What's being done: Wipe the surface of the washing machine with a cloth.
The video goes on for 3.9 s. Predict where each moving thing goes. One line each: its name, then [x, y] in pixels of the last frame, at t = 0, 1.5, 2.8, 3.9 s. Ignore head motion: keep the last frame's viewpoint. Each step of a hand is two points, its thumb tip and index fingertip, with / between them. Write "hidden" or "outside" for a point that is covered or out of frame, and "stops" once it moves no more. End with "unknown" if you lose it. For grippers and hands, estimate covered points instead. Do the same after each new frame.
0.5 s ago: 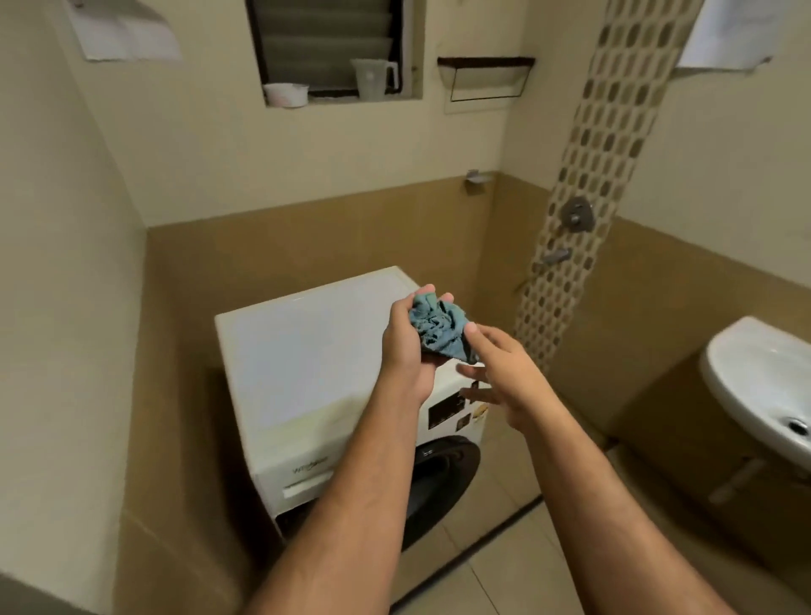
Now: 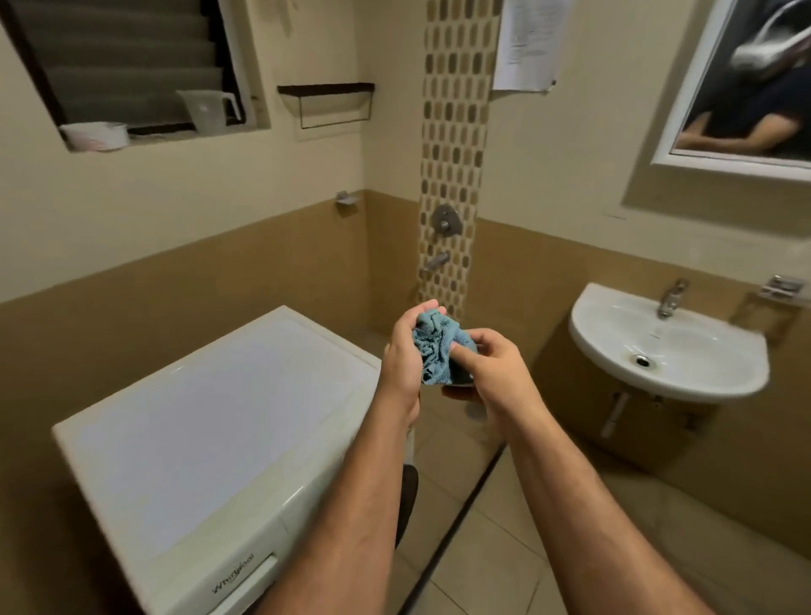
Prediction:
blue cloth: [441, 346] [780, 301] [797, 287] [792, 293]
left hand: [418, 316]/[443, 306] [764, 296]/[775, 287] [787, 283]/[777, 276] [787, 287]/[774, 288]
right hand: [447, 344]/[449, 344] [792, 308]/[801, 296] outside outside/[803, 287]

